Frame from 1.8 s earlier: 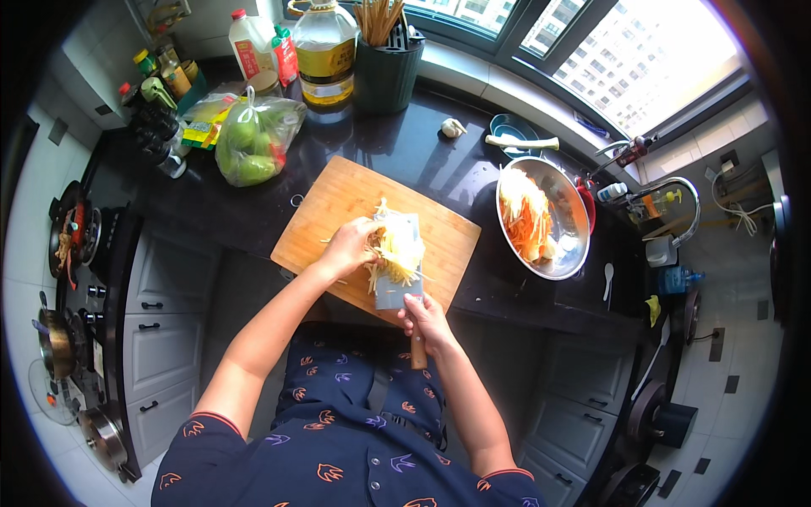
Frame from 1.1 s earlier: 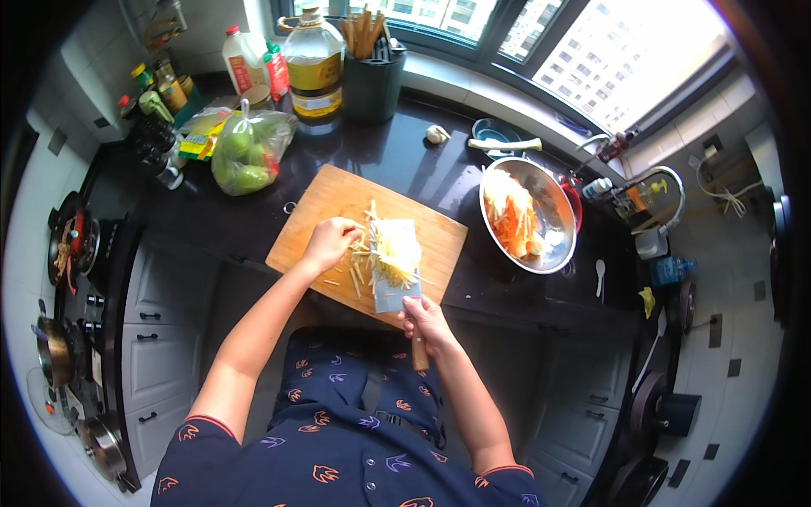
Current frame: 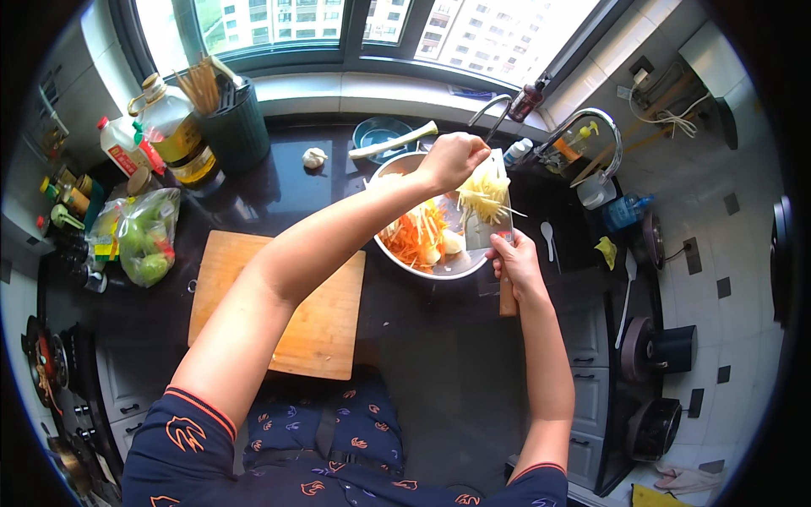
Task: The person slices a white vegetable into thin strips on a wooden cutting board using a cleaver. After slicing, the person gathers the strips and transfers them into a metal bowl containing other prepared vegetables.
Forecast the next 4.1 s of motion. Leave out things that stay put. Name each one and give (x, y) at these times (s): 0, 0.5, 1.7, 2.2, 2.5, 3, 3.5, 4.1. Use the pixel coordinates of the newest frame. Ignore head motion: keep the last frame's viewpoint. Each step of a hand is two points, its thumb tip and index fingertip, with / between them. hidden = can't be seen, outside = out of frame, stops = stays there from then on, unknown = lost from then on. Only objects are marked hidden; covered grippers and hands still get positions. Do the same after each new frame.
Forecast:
cleaver with wooden handle: (489, 215) (480, 201) (488, 206) (488, 210) (491, 209) (494, 207) (358, 296) (326, 310)
large pile of potato strips: (483, 196) (452, 210) (452, 210) (452, 210) hidden hidden hidden hidden
left hand: (488, 154)/(480, 154) (453, 176)/(454, 172) (458, 174)/(459, 169) (467, 185)/(467, 178) (479, 216)/(482, 208) (456, 211)/(460, 199) (259, 253)/(261, 247) (232, 317)/(225, 304)
right hand: (489, 234)/(488, 238) (492, 223)/(492, 228) (497, 234)/(494, 239) (496, 239)/(493, 244) (494, 236)/(493, 239) (495, 238)/(496, 242) (371, 330)/(375, 331) (340, 340)/(344, 342)

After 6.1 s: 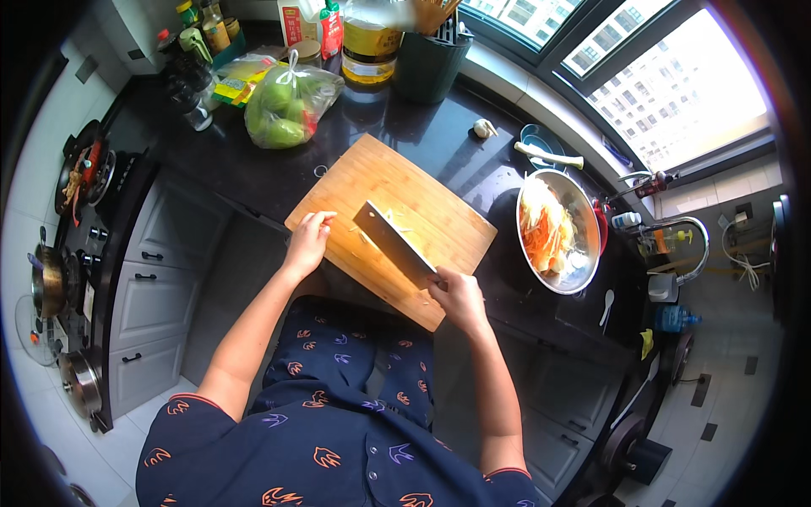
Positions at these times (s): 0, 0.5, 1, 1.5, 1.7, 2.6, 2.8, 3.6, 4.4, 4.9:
cleaver with wooden handle: (400, 250) (432, 236) (412, 244) (407, 255) (447, 249) (410, 263) (443, 261) (602, 253) stops
small bunch of potato strips: (395, 226) (393, 221) (385, 229) (375, 230) (381, 231) (403, 236) (439, 239) (605, 229) hidden hidden
left hand: (327, 228)/(333, 215) (337, 237)/(336, 218) (347, 239)/(344, 217) (363, 244)/(357, 215) (359, 252)/(354, 217) (398, 246)/(401, 222) (419, 240)/(426, 210) (516, 239)/(528, 222) (604, 217)/(609, 213) (613, 238)/(619, 232)
right hand: (430, 283)/(435, 282) (446, 271)/(448, 275) (443, 276)/(443, 272) (441, 284)/(442, 279) (451, 283)/(450, 286) (417, 291)/(417, 295) (449, 291)/(449, 296) (595, 273)/(595, 276) stops

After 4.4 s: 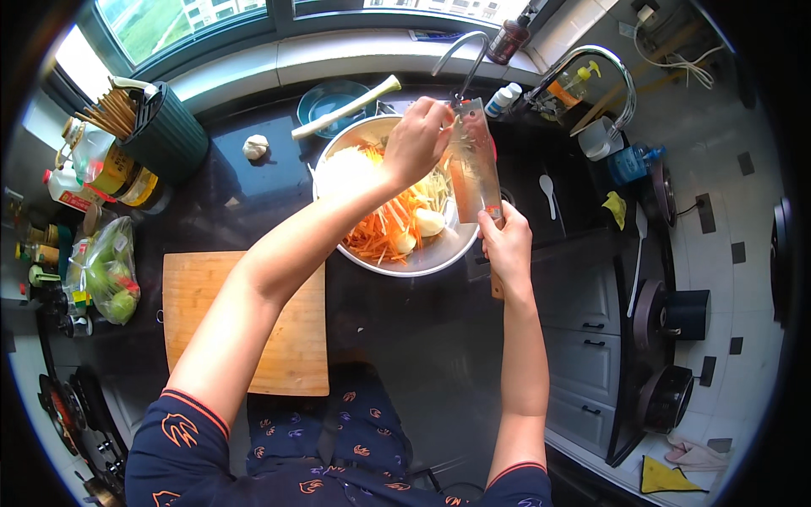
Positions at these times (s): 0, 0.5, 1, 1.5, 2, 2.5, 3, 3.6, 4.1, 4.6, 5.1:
cleaver with wooden handle: (475, 171) (476, 178) (492, 189) (489, 199) (514, 193) (505, 202) (495, 210) (482, 222) (483, 222) (462, 216) (493, 220)
peeled potato piece: (428, 223) (428, 223) (428, 223) (436, 220) (439, 216) (442, 209) (441, 172) (423, 174) (425, 161) (404, 163) (416, 165)
left hand: (447, 131)/(450, 122) (470, 154)/(473, 140) (432, 207)/(435, 203) (433, 218)/(434, 205) (434, 216)/(436, 209) (440, 223)/(447, 198) (445, 175)/(427, 155) (430, 168)/(419, 155) (419, 147)/(409, 149) (422, 156)/(419, 144) (432, 217)/(441, 205)
right hand: (481, 211)/(482, 219) (480, 219)/(480, 226) (493, 232)/(492, 238) (494, 242)/(492, 247) (508, 236)/(507, 244) (500, 242)/(499, 248) (493, 253)/(492, 259) (489, 260)/(490, 266) (488, 266)/(488, 273) (478, 255)/(478, 261) (493, 261)/(491, 266)

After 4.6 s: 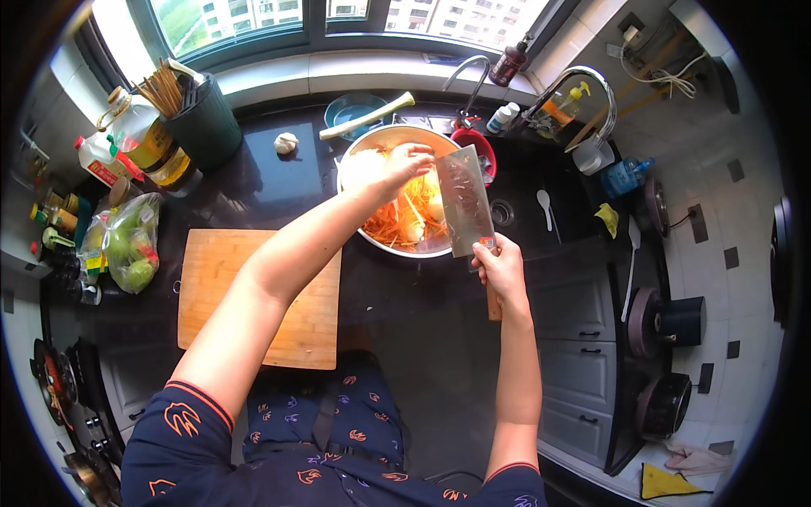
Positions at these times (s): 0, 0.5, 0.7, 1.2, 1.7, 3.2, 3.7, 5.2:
cleaver with wooden handle: (465, 209) (491, 215) (488, 214) (489, 219) (475, 219) (467, 222) (477, 222) (477, 226)
peeled potato piece: (418, 165) (428, 167) (431, 168) (440, 171) (408, 159) hidden hidden hidden
left hand: (433, 159)/(430, 151) (439, 217)/(447, 207) (437, 223)/(448, 208) (441, 164)/(432, 160) (399, 143)/(402, 151) (377, 210)/(382, 169) (431, 190)/(445, 172) (411, 229)/(418, 225)
right hand: (478, 243)/(478, 249) (491, 250)/(489, 255) (489, 250)/(488, 255) (489, 254)/(488, 261) (477, 256)/(476, 262) (469, 260)/(467, 264) (477, 259)/(476, 264) (476, 263)/(474, 265)

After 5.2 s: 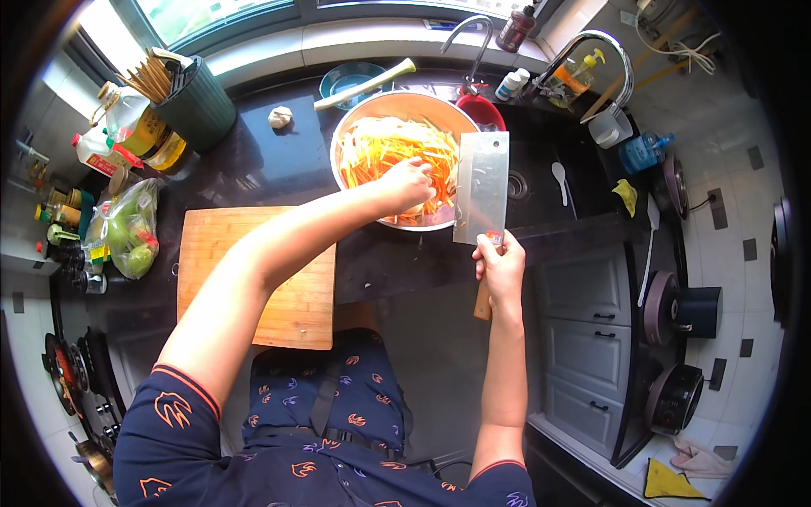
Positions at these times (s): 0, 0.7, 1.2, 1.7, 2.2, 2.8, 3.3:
cleaver with wooden handle: (482, 196) (484, 197) (485, 198) (480, 196) (460, 194) (355, 236) (283, 245)
peeled potato piece: hidden (422, 200) (426, 197) (418, 182) (396, 203) stops
left hand: (414, 200)/(420, 196) (415, 199)/(419, 196) (421, 197)/(435, 190) (424, 184)/(418, 160) (394, 206)/(394, 184) (252, 242)/(250, 227) (260, 276)/(252, 247)

